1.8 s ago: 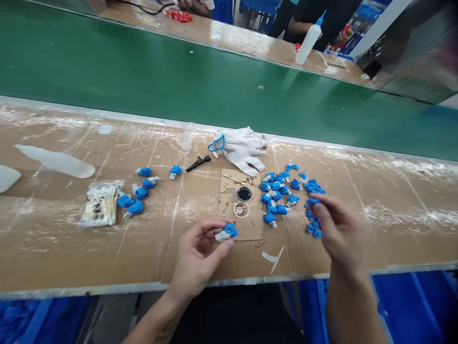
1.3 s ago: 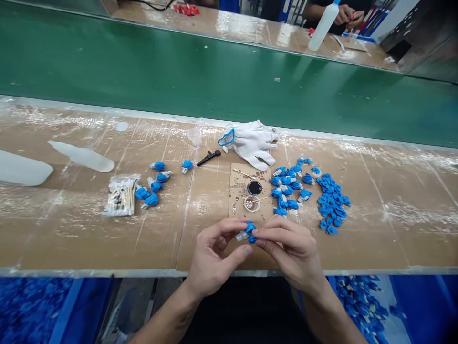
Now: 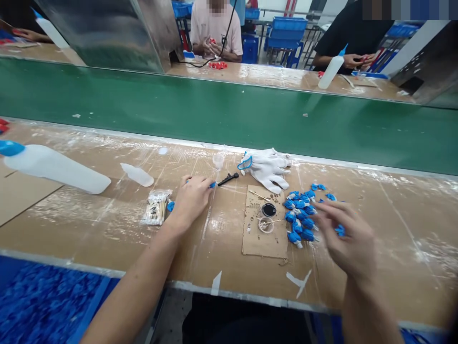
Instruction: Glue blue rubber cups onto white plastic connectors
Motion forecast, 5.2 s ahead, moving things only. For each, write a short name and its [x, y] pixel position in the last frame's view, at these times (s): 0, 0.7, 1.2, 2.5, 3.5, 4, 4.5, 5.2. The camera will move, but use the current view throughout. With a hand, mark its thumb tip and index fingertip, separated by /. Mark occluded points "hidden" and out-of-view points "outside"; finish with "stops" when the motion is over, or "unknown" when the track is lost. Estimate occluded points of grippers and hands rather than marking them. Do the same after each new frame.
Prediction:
blue and white connector: [213, 184] [238, 230] [248, 234] [232, 232] [259, 243] [258, 241] [271, 267] [350, 217]
small blue rubber cup: hidden hidden hidden hidden [294, 249] [263, 241] [275, 271] [353, 219]
left hand: [212, 188]/[217, 187] [242, 239]/[236, 233] [254, 243]/[233, 214] [237, 239]/[221, 215] [266, 253]/[262, 238] [261, 252]/[263, 243] [263, 277]/[273, 273] [182, 200]/[177, 192]
right hand: [315, 215]/[311, 207] [272, 223]/[265, 227] [286, 237]/[289, 235] [355, 212]/[354, 208] [293, 256]/[293, 256] [271, 257]/[259, 246] [265, 275]/[259, 252] [333, 218]/[334, 209]

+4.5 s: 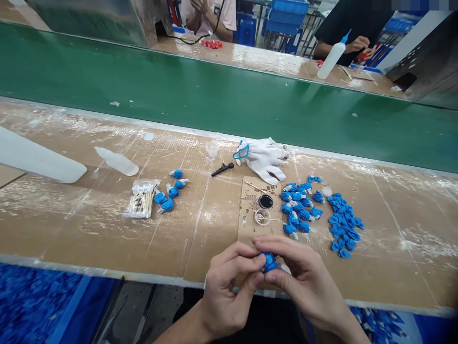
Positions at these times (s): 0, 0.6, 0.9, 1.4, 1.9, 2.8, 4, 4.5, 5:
blue and white connector: [268, 262] [345, 209] [318, 196] stops
blue and white connector: [176, 174] [176, 174] [177, 174] [225, 219] [241, 227] [241, 233] [227, 235] [257, 242] [258, 246]
small blue rubber cup: [272, 266] [348, 211] [320, 197] hidden hidden hidden hidden hidden hidden
small blue rubber cup: hidden hidden hidden [316, 178] [316, 178] [316, 178] [315, 178] [294, 237] [266, 246]
wooden glue swab: [268, 219] [268, 219] [268, 219] [267, 216] [279, 218] [269, 226] [265, 219] stops
left hand: [259, 272]/[270, 269] [169, 191]/[163, 182] [186, 186]/[189, 185] [226, 224]/[225, 214] [240, 233]/[238, 223] [240, 240]/[243, 227] [230, 238]/[224, 229] [260, 251]/[261, 238] [262, 259]/[262, 247]
right hand: [261, 270]/[255, 246] [329, 210]/[330, 201] [320, 203]/[313, 194] [273, 219]/[267, 220] [292, 225]/[300, 225] [289, 227]/[298, 230] [320, 178]/[317, 178] [299, 247]/[294, 240] [272, 259]/[263, 250]

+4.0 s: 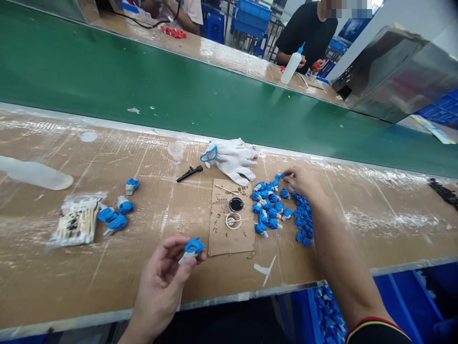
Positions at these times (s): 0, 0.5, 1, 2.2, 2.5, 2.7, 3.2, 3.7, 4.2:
blue and white connector: [192, 249] [225, 253] [227, 255] [292, 205] [281, 199] [287, 205] stops
blue and white connector: [132, 186] [132, 186] [132, 186] [132, 186] [132, 186] [133, 183] [175, 229] [213, 237] [217, 238]
small blue rubber cup: [282, 176] [260, 240] [234, 253] [294, 204] [283, 199] hidden hidden hidden hidden
wooden glue swab: [236, 224] [236, 224] [236, 224] [236, 224] [236, 224] [236, 224] [238, 221] [247, 220] [237, 235]
left hand: [196, 252]/[191, 241] [229, 259]/[231, 245] [232, 266]/[231, 255] [113, 211]/[107, 198] [130, 211]/[123, 198] [141, 188]/[135, 181] [179, 235]/[182, 225] [223, 242]/[216, 230] [230, 243]/[219, 237]
right hand: [286, 176]/[283, 176] [267, 247]/[261, 243] [242, 264]/[231, 260] [290, 210]/[290, 201] [278, 203]/[277, 197] [283, 202]/[284, 191] [241, 221]/[235, 225] [265, 218]/[274, 224] [246, 233]/[256, 241]

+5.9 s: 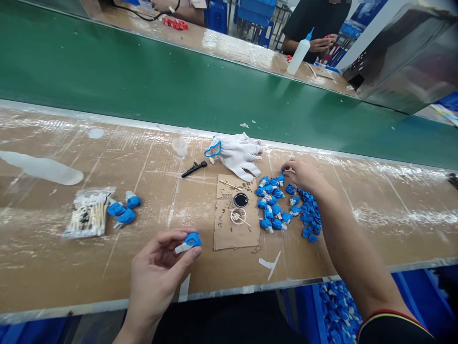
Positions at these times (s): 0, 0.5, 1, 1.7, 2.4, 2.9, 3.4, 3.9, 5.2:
blue and white connector: [189, 242] [215, 243] [232, 262] [241, 275] hidden hidden hidden hidden hidden
blue and white connector: [133, 201] [133, 201] [133, 201] [133, 201] [134, 201] [179, 230] [205, 234] [197, 223] [226, 231]
small blue rubber cup: [284, 172] [302, 202] [238, 262] [248, 279] hidden hidden hidden hidden hidden
wooden glue swab: [242, 220] [242, 220] [242, 220] [242, 220] [242, 220] [242, 220] [242, 220] [237, 214] [244, 230]
left hand: [198, 245]/[188, 238] [225, 249]/[216, 237] [244, 271]/[242, 257] [238, 284]/[251, 282] [142, 198]/[147, 196] [184, 242]/[184, 227] [214, 248]/[206, 229] [195, 228]/[198, 212] [237, 237]/[228, 229]
right hand: [285, 171]/[280, 173] [302, 202]/[302, 198] [251, 271]/[235, 277] [240, 297]/[232, 263] unknown

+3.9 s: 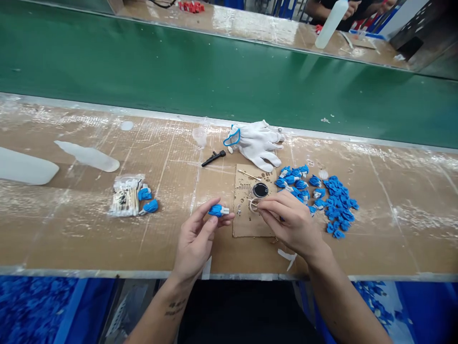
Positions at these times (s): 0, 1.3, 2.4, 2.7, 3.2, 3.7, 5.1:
blue and white connector: [218, 210] [246, 220] [222, 222] [207, 221] [225, 225] [246, 231] [332, 182]
small blue rubber cup: hidden hidden hidden hidden [328, 196] [262, 242] [335, 181]
wooden glue swab: [258, 204] [267, 221] [262, 208] stops
left hand: [216, 215]/[219, 200] [258, 227]/[249, 218] [229, 228]/[221, 217] [213, 229]/[205, 216] [228, 231]/[225, 220] [246, 240]/[253, 231] [168, 200]/[160, 195]
right hand: [262, 209]/[258, 212] [277, 222]/[281, 224] [272, 212]/[267, 211] [360, 198]/[356, 192] [335, 197]/[327, 199] [259, 248]/[262, 240] [315, 193]/[315, 188]

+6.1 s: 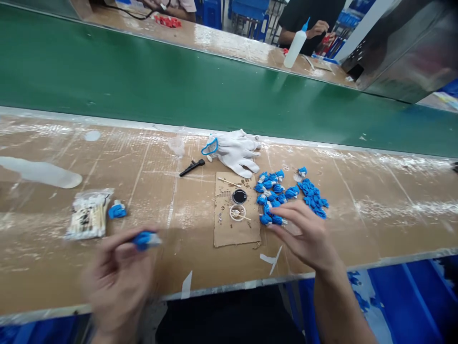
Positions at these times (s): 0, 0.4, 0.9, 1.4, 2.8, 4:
blue and white connector: [146, 239] [181, 225] [197, 230] [212, 235] [201, 236] [227, 250]
small blue rubber cup: hidden hidden hidden hidden [317, 200] [237, 251]
wooden glue swab: [242, 216] [239, 214] [244, 210] [230, 233] [241, 214] [241, 214]
left hand: [136, 242]/[148, 233] [189, 224]/[192, 216] [209, 236]/[209, 221] [223, 239]/[217, 229] [200, 242]/[193, 233] [234, 264]/[237, 249]
right hand: [276, 220]/[273, 211] [243, 216]/[237, 220] [252, 211]/[253, 214] [241, 236]/[241, 239] [323, 199]/[320, 200] [236, 254]/[237, 248]

